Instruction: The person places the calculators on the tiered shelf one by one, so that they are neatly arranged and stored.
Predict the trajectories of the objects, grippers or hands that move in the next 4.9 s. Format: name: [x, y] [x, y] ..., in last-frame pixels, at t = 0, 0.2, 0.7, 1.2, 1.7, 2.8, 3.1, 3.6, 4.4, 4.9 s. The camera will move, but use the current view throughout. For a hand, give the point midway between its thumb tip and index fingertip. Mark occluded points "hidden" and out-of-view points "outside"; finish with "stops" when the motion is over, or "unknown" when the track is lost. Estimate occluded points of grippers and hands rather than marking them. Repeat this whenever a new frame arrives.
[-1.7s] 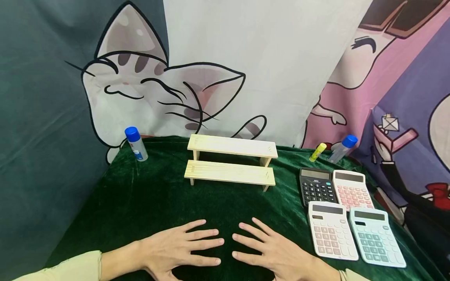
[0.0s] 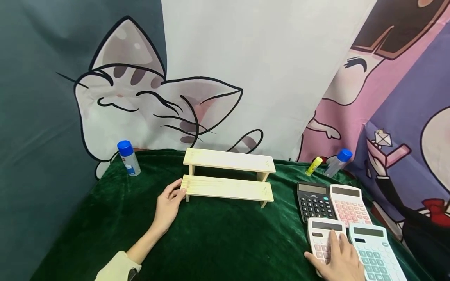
white calculator with pale pink keys: [329, 246] [329, 245] [329, 236] [307, 207] [277, 177] [219, 154] [219, 153] [217, 152] [212, 153] [211, 154]
left hand: [181, 185] [182, 185] [188, 192] stops
right hand: [321, 246] [322, 246] [323, 240] [302, 212] [272, 182] [212, 157] [221, 161] [217, 165] [209, 167] [210, 168]

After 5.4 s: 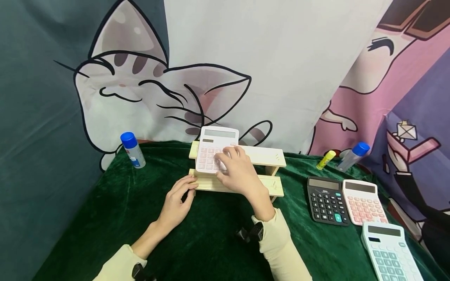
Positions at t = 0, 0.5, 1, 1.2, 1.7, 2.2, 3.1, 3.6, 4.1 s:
light blue calculator: [390, 254] [390, 254] [390, 254] [390, 254] [390, 254] [390, 254] [390, 257] [391, 242] [393, 225]
right hand: [216, 165] [216, 166] [214, 161] [215, 158] [261, 164] [348, 201] [382, 257] unknown

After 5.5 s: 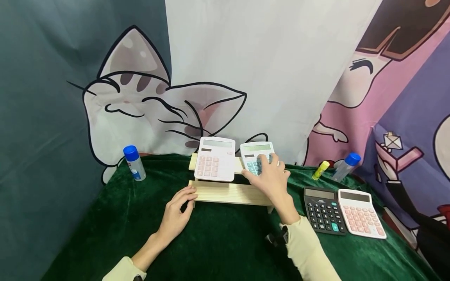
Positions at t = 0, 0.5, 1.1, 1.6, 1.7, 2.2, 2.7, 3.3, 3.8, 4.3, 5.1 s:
black calculator: [324, 211] [324, 211] [324, 211] [324, 211] [324, 211] [321, 208] [321, 208] [318, 206] [319, 205] [321, 191] [319, 182]
right hand: [252, 164] [253, 174] [254, 174] [311, 191] [318, 195] [313, 200] [306, 201] [310, 202] [311, 203] [320, 192] [322, 182]

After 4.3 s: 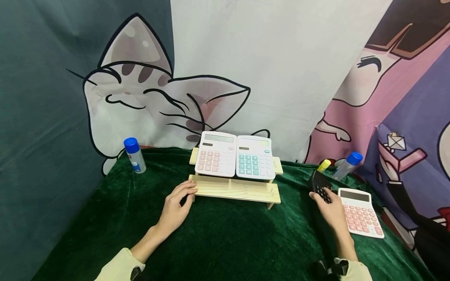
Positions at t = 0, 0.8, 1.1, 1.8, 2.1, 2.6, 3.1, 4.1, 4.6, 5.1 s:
black calculator: [321, 190] [320, 181] [318, 177] [245, 214] [232, 206] [219, 192] [220, 193] [215, 186] stops
right hand: [320, 190] [323, 180] [320, 178] [244, 222] [228, 215] [216, 194] [223, 207] [224, 206] unknown

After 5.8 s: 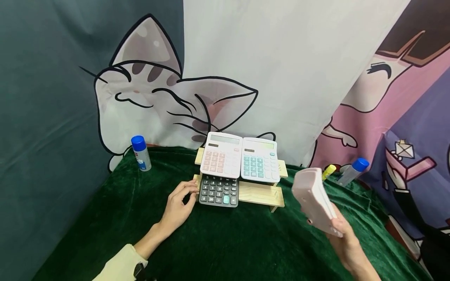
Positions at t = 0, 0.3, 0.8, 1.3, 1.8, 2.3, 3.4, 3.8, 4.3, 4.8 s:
pink calculator: [316, 201] [284, 210] [269, 210] [264, 200] [261, 197] [258, 193] stops
right hand: [324, 203] [294, 215] [271, 218] [262, 206] [259, 210] [256, 206] [254, 200] [256, 202] [257, 202] [257, 206]

